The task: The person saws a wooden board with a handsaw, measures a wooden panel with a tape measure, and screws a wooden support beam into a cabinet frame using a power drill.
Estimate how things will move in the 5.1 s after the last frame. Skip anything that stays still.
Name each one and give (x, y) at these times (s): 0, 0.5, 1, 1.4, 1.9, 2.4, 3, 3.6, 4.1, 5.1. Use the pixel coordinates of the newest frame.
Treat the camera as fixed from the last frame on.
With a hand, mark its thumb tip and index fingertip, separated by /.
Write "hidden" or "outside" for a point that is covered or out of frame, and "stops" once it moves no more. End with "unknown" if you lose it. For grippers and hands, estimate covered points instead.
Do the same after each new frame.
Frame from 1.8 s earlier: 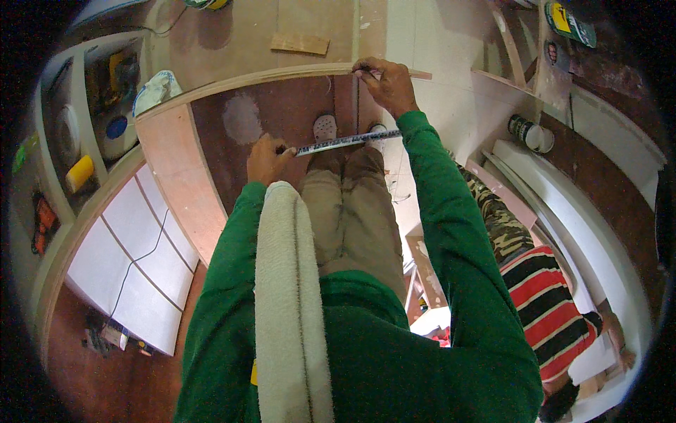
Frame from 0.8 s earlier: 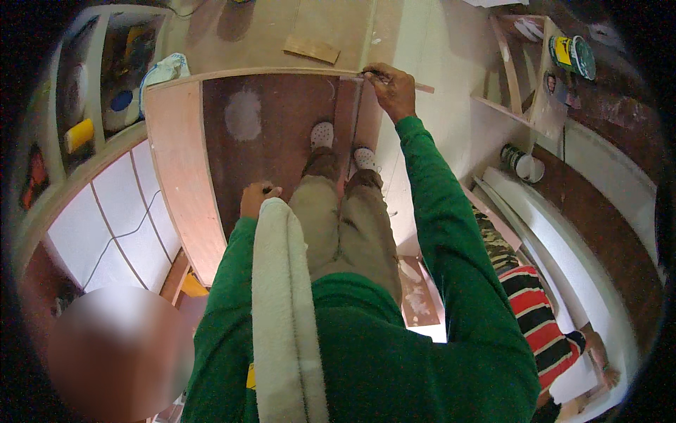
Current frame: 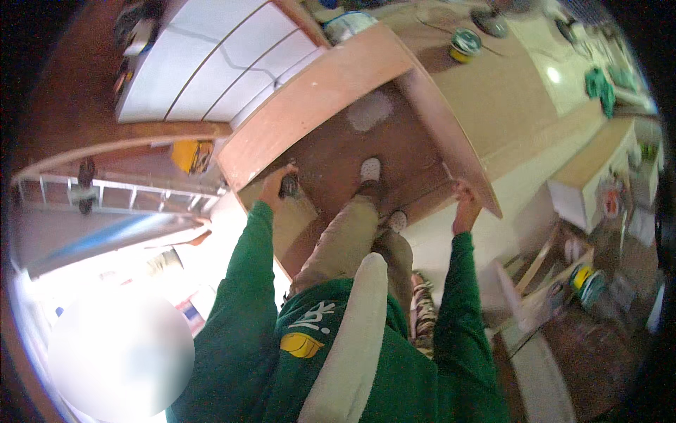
black tape measure: (288, 185) (251, 148) (235, 151) stops
pencil: (450, 174) (321, 145) (268, 123) stops
handsaw with orange handle: hidden hidden (103, 89) (103, 89) (101, 89) (98, 85) (110, 75) (110, 75) (110, 75) hidden
gray and yellow cordless drill: hidden hidden (113, 81) (113, 81) (113, 81) (113, 81) (108, 77) (191, 83) (367, 132) (379, 149)
small cardboard box of screws: (125, 41) (125, 41) (125, 41) (125, 41) (125, 41) (125, 41) (125, 41) (125, 41) (127, 38) (242, 92)
left hand: (290, 169)/(296, 173) (263, 150)/(252, 138) (223, 146)/(212, 148) (234, 146)/(219, 145) (232, 146)/(217, 146) (232, 149)/(216, 149) (235, 145)/(217, 144) (218, 139)/(215, 142) (148, 34)/(119, 56) (259, 108)/(232, 97)
right hand: (458, 187)/(459, 181) (328, 145)/(331, 141) (274, 126)/(274, 122) (202, 100)/(196, 90) (115, 81)/(111, 76) (117, 87)/(108, 82) (105, 87)/(111, 77) (187, 109)/(194, 104) (371, 156)/(375, 155) (380, 173)/(389, 178)

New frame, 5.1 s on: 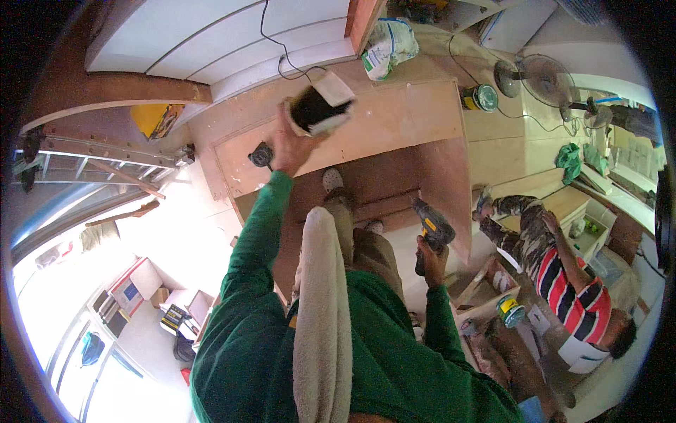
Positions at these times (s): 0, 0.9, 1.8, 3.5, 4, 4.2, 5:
gray and yellow cordless drill: (433, 225) (407, 230) (454, 269) (497, 294) (515, 257) (510, 248) (501, 238)
small cardboard box of screws: (320, 106) (349, 127) (339, 124) stops
dark screw: hidden hidden hidden (465, 286) (483, 254) (476, 244) (467, 238)
left hand: (330, 133)/(296, 99) (330, 133)/(332, 129) (328, 180)/(330, 177) (466, 286)/(468, 283) (487, 256)/(489, 250) (483, 246)/(484, 241) (470, 240)/(469, 235)
right hand: (421, 239)/(424, 242) (400, 243)/(416, 229) (443, 281)/(447, 267) (488, 297)/(487, 292) (507, 263)/(505, 261) (504, 253)/(503, 253) (494, 247)/(493, 245)

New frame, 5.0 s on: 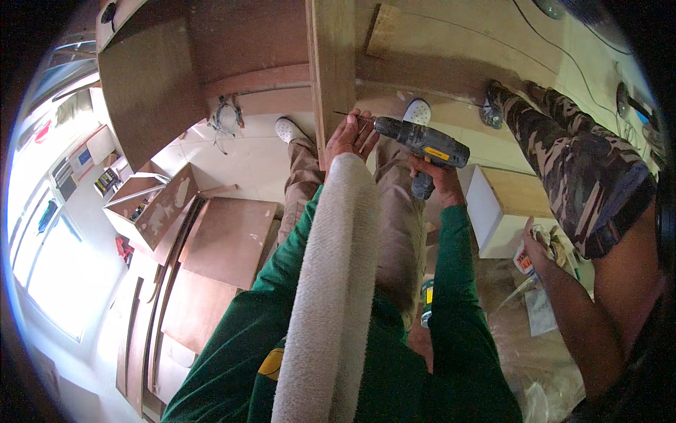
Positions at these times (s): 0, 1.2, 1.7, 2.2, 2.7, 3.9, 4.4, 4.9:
gray and yellow cordless drill: (427, 144) (418, 111) stops
dark screw: (341, 113) (326, 95) (329, 94) (328, 94) (326, 94) (325, 96) stops
left hand: (346, 116)/(355, 111) (334, 96)/(340, 89) (333, 94)/(340, 88) (331, 95)/(340, 90) (329, 95)/(338, 90) (338, 101)/(338, 91) stops
right hand: (411, 160)/(412, 157) (407, 129)/(409, 126) (406, 129)/(409, 129) (403, 129)/(407, 131) (402, 131)/(407, 131) (406, 131)/(410, 129) (405, 132)/(409, 127) (402, 132)/(404, 125)

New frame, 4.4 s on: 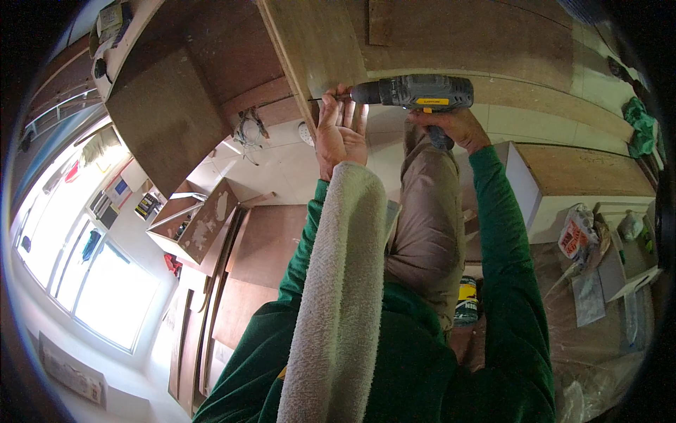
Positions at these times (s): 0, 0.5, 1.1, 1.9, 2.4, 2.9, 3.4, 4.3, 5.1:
gray and yellow cordless drill: (423, 93) (418, 92) (433, 97) (446, 220) (300, 127) (219, 127) (238, 136) hidden (192, 151)
long wooden support beam: hidden hidden hidden hidden hidden hidden (166, 135) (196, 95) (116, 222)
left hand: (325, 99)/(329, 91) (327, 98)/(329, 89) (333, 139)/(341, 132) (262, 215)/(264, 210) (244, 216)/(246, 211) (253, 232)/(254, 227) (234, 216)/(236, 212) (225, 123)/(225, 122) (168, 240)/(175, 234)
right hand: (411, 118)/(415, 111) (408, 119)/(410, 110) (424, 119)/(426, 115) (427, 236)/(442, 236) (306, 156)/(324, 146) (231, 145)/(239, 141) (247, 154)/(252, 152) (215, 171)/(212, 157) (195, 169)/(204, 151)

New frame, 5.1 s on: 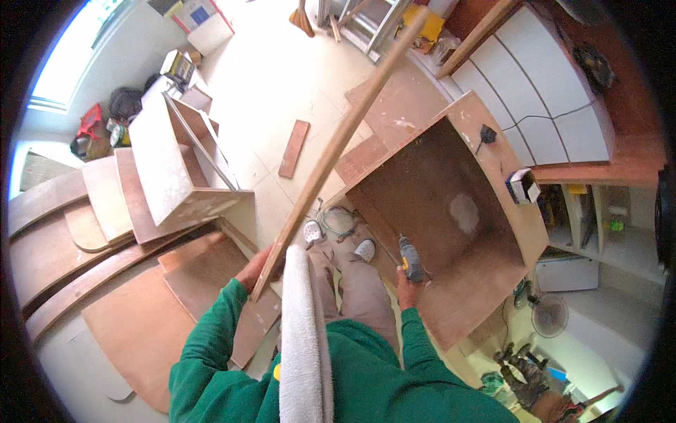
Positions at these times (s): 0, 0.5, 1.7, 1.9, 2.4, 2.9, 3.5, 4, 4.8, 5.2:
gray and yellow cordless drill: (410, 260) (434, 296) (409, 334) (414, 332) (434, 325) (447, 336) (471, 336) (479, 337) (432, 334) (395, 318)
long wooden support beam: (333, 153) (302, 192) (349, 141) (357, 142) (366, 179) (392, 242) (415, 230) (420, 228) (374, 248) (347, 173)
left hand: (277, 239)/(289, 248) (300, 212)/(305, 202) (329, 118)/(349, 130) (333, 116)/(357, 132) (356, 159)/(367, 161) (388, 191)/(404, 208) (391, 200)/(416, 208) (400, 192)/(419, 199) (393, 181)/(397, 176) (389, 154)/(385, 150)
right hand: (397, 269)/(407, 268) (420, 301)/(427, 299) (397, 333)/(395, 337) (399, 330)/(398, 333) (409, 324)/(415, 320) (397, 342)/(411, 319) (435, 338)/(438, 315) (442, 338)/(448, 317) (386, 342)/(398, 326) (378, 332)/(383, 320)

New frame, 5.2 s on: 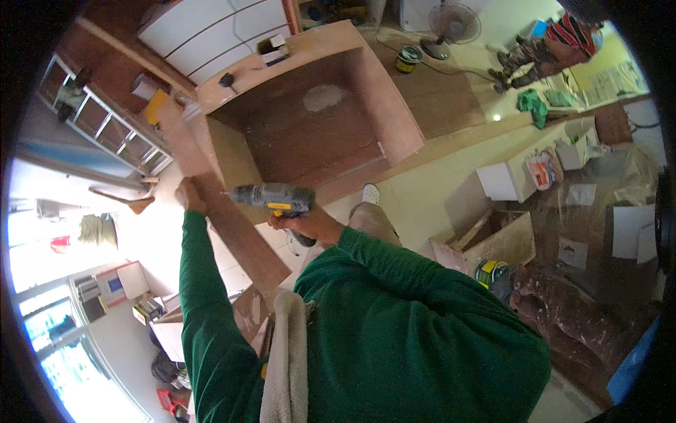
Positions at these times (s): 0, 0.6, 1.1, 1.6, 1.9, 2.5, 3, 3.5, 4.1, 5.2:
gray and yellow cordless drill: (277, 200) (472, 133) (477, 121) (439, 131) (436, 129) (431, 137) (461, 139) (466, 121) (464, 122) (460, 118)
long wooden support beam: (220, 206) (316, 76) (359, 147) (337, 166) (336, 160) (343, 157) (344, 147) (350, 145) (351, 143) (357, 137)
left hand: (203, 176)/(205, 177) (289, 100)/(289, 112) (362, 131)/(351, 140) (336, 154)/(331, 158) (335, 149)/(331, 154) (404, 134)/(397, 133) (401, 126)/(397, 125) (401, 128)/(391, 128) (399, 128)/(391, 129) (405, 121)/(395, 125)
right hand: (282, 218)/(283, 210) (461, 141)/(457, 141) (470, 126)/(467, 126) (429, 139)/(430, 140) (424, 137)/(423, 137) (418, 142)/(423, 141) (452, 148)/(454, 144) (459, 129)/(459, 127) stops

